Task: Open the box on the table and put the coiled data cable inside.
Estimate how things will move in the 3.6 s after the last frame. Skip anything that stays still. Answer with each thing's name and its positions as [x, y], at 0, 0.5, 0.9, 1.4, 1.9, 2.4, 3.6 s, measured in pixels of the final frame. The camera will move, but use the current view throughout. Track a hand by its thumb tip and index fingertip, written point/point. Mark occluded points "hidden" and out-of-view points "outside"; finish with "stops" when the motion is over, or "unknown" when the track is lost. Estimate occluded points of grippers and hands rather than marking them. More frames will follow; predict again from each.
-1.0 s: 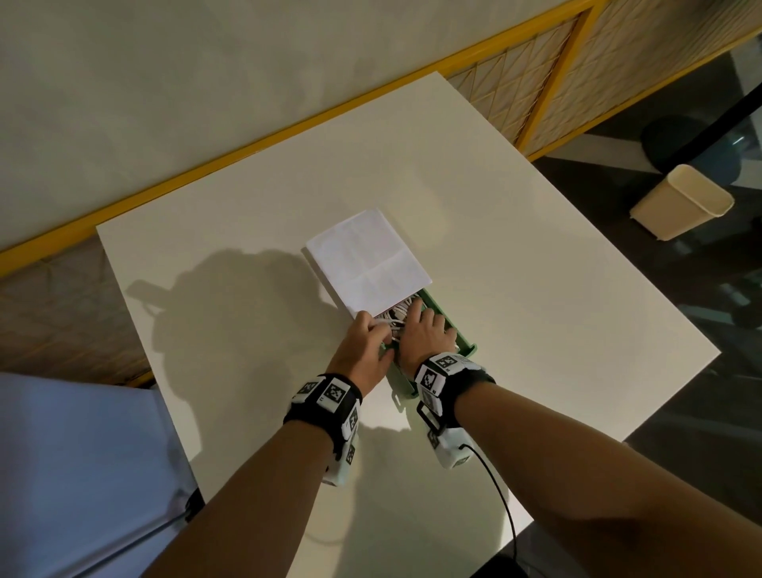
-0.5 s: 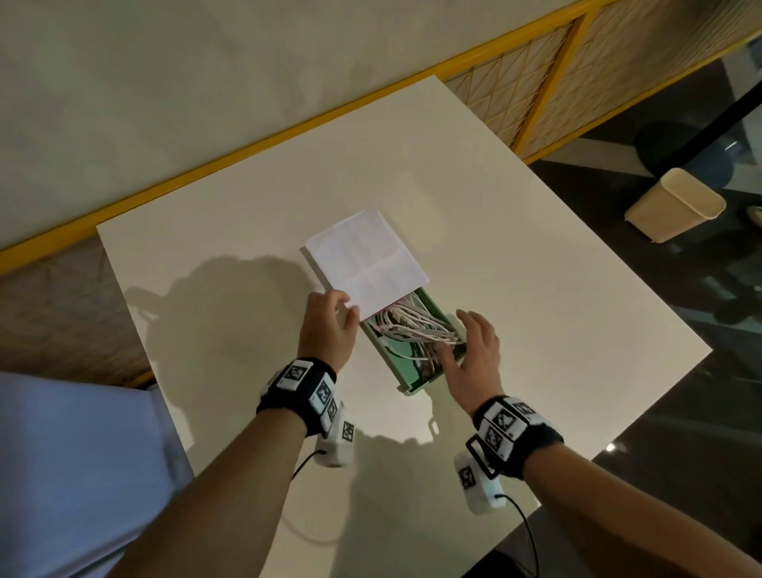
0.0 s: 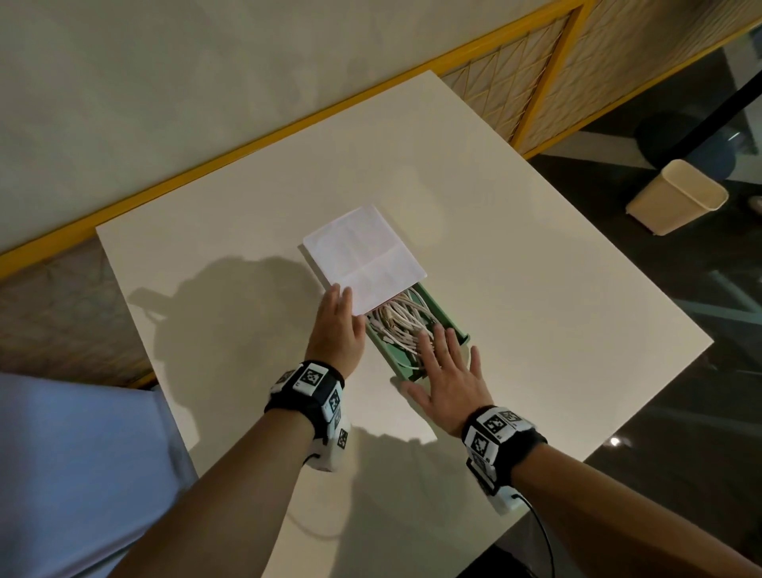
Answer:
green box drawer: [414, 333] [409, 326] [394, 313] [394, 312] [392, 308] stops
coiled white data cable: [404, 322] [399, 318] [385, 317] [393, 308] [390, 305] [386, 309] hidden
left hand: [358, 315]/[349, 289] [347, 306]/[340, 293] [351, 308]/[342, 296] [339, 309]/[333, 287] [337, 303]/[335, 287] [341, 302]/[337, 289] [341, 299]/[334, 279]
right hand: [405, 374]/[424, 334] [414, 362]/[412, 320] [387, 342]/[390, 300] [411, 326]/[401, 316] [404, 308]/[406, 303] [388, 314]/[386, 321] [392, 327]/[384, 312]

